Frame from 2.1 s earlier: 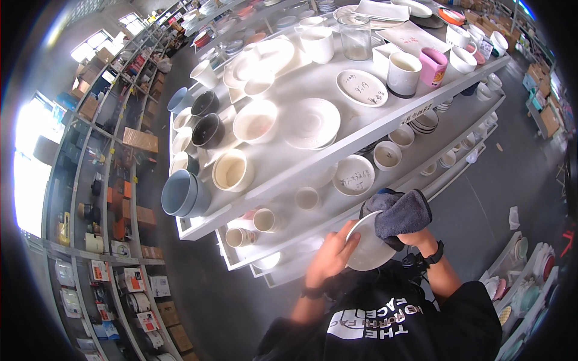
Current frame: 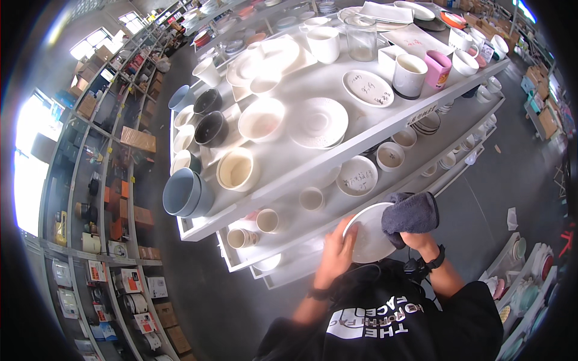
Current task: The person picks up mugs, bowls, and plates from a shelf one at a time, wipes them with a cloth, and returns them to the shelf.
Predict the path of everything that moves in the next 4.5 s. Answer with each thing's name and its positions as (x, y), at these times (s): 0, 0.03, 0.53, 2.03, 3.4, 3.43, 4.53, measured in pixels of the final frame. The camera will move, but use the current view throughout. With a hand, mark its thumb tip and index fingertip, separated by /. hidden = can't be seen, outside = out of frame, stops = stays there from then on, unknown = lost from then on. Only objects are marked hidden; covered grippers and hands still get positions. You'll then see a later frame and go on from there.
white saucer: (372, 233) (370, 233) (367, 224) (359, 219) (350, 184) (350, 183) (346, 185)
left hand: (358, 230)/(358, 218) (357, 229)/(357, 218) (346, 229)/(346, 219) (348, 235)/(344, 213) (337, 205)/(331, 199) (337, 204)/(332, 199) (333, 200)/(317, 196)

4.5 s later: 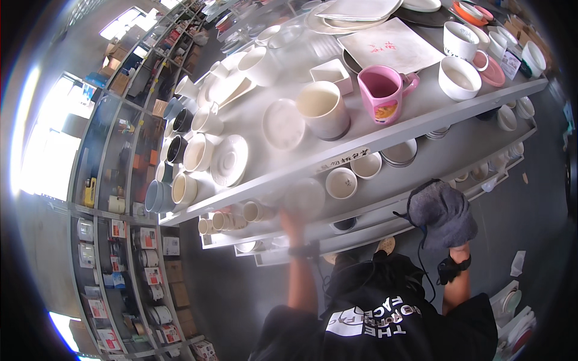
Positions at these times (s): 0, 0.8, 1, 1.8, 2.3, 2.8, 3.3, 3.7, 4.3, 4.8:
dark gray cloth: hidden hidden hidden hidden hidden (411, 199) (419, 213) (419, 206) (412, 209) (414, 203)
white ramekin with writing inside: (341, 183) (341, 183) (341, 183) (348, 185) (345, 191) (362, 208) (361, 228) (363, 234) (364, 244) (375, 223)
left hand: (295, 208)/(282, 201) (340, 201)/(338, 200) (343, 199)/(340, 200) (350, 196)/(345, 199) (338, 196)/(332, 193) (357, 225)/(343, 199) (361, 245)/(342, 205) (374, 267)/(349, 210) (345, 238)/(361, 215) (369, 248)/(350, 202)

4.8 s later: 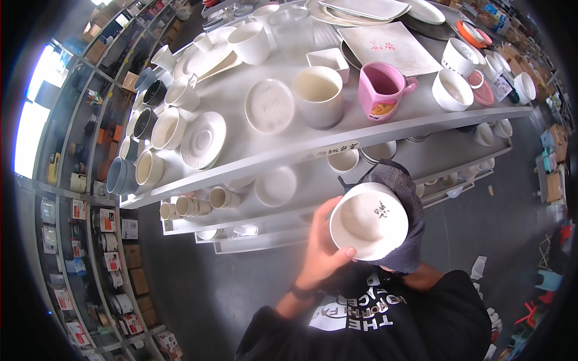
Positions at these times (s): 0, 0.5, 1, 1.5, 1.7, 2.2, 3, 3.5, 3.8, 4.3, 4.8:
dark gray cloth: (404, 203) (406, 199) (409, 215) (397, 202) (392, 202) (410, 205) (431, 220) (429, 217) (426, 214) (433, 213) (447, 206)
white ramekin with writing inside: (368, 221) (371, 216) (370, 224) (365, 217) (360, 210) (323, 187) (324, 183) stops
left hand: (355, 246)/(332, 196) (381, 261)/(345, 193) (382, 260)/(343, 190) (382, 246)/(348, 184) (377, 234)/(342, 177) (345, 208)/(316, 169) (335, 197)/(316, 167) (335, 194)/(315, 161) (337, 195)/(317, 164) (360, 165)/(351, 158) (359, 154)/(356, 159)
right hand: (354, 245)/(385, 184) (393, 209)/(390, 181) (386, 217)/(380, 190) (404, 229)/(383, 186) (400, 202)/(372, 184) (408, 222)/(415, 190) (427, 240)/(444, 218) (416, 239)/(445, 224) (413, 237)/(443, 220) (415, 232)/(445, 214) (437, 228)/(457, 206)

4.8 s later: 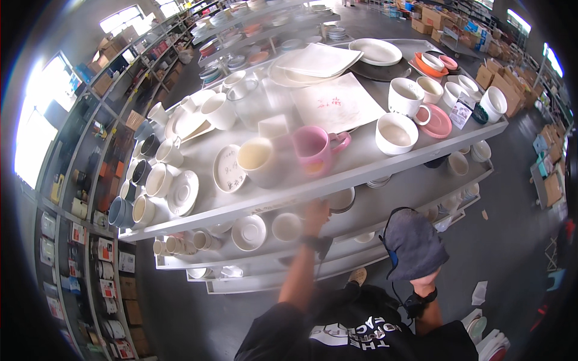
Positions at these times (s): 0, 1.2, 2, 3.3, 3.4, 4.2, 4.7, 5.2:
dark gray cloth: (414, 244) (370, 238) (389, 249) (408, 236) (406, 232) (385, 237) (377, 246) (401, 233)
white bowl with red mark: (338, 199) (337, 243) (355, 267) (380, 246) (377, 249) (344, 252) (344, 239) (359, 224)
left hand: (328, 203)/(327, 207) (320, 248)/(324, 232) (344, 266)/(350, 263) (378, 258)/(361, 227) (375, 261)/(363, 230) (339, 271)/(335, 237) (332, 250)/(329, 226) (338, 227)/(337, 217)
right hand: (404, 266)/(425, 242) (355, 259)/(361, 225) (383, 258)/(367, 238) (395, 244)/(393, 229) (388, 238)/(386, 223) (363, 250)/(364, 234) (364, 247)/(361, 242) (400, 235)/(398, 224)

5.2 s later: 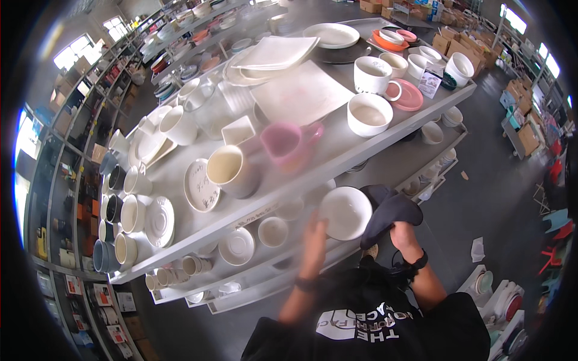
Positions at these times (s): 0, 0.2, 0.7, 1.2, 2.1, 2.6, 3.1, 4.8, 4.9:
dark gray cloth: (390, 212) (399, 202) (417, 209) (425, 216) (429, 227) (430, 209) (432, 180) (399, 200) (393, 200)
white bowl with red mark: (345, 213) (320, 199) (315, 191) (319, 189) (316, 190) (322, 192) stops
white bowl with dark rim: (356, 167) (356, 167) (356, 167) (356, 167) (356, 167) (356, 167) (353, 167) (378, 218) (377, 220)
left hand: (325, 220)/(322, 210) (304, 209)/(301, 201) (298, 195)/(289, 190) (299, 192)/(294, 188) (292, 194)/(287, 190) (347, 176)/(348, 174) (340, 165)/(346, 167) (362, 219)/(353, 208) (366, 219)/(355, 207)
right hand: (390, 215)/(385, 204) (425, 197)/(405, 183) (442, 205)/(419, 190) (448, 213)/(428, 195) (454, 226)/(435, 207) (454, 205)/(434, 189) (451, 169)/(430, 163) (378, 209)/(366, 197) (377, 207)/(365, 195)

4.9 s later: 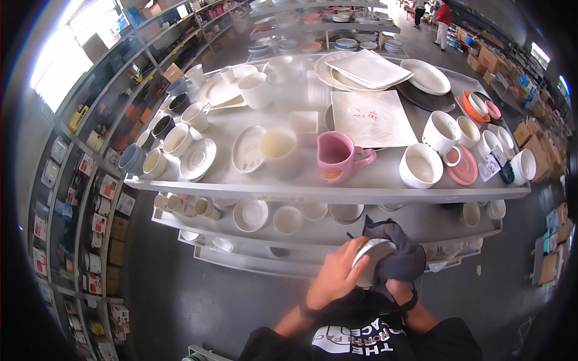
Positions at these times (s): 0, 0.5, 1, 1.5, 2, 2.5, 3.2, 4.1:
dark gray cloth: (399, 253) (405, 266) (409, 260) (420, 259) (415, 262) (418, 270) (428, 275) (422, 270)
white bowl with dark rim: (374, 261) (374, 268) (388, 262) (386, 279) (397, 263) (402, 269) (409, 274) (399, 263)
left hand: (367, 255)/(364, 239) (362, 249)/(371, 246) (359, 270)/(364, 246) (371, 262)/(378, 263) (366, 262)/(374, 242) (369, 265)/(379, 246) (384, 256)/(389, 258) (378, 249)/(383, 248)
right hand: (382, 250)/(379, 234) (390, 254)/(384, 245) (393, 257)/(391, 253) (412, 245)/(405, 247) (397, 264)/(398, 253) (397, 274)/(403, 255) (417, 270)/(409, 247) (426, 273)/(407, 246)

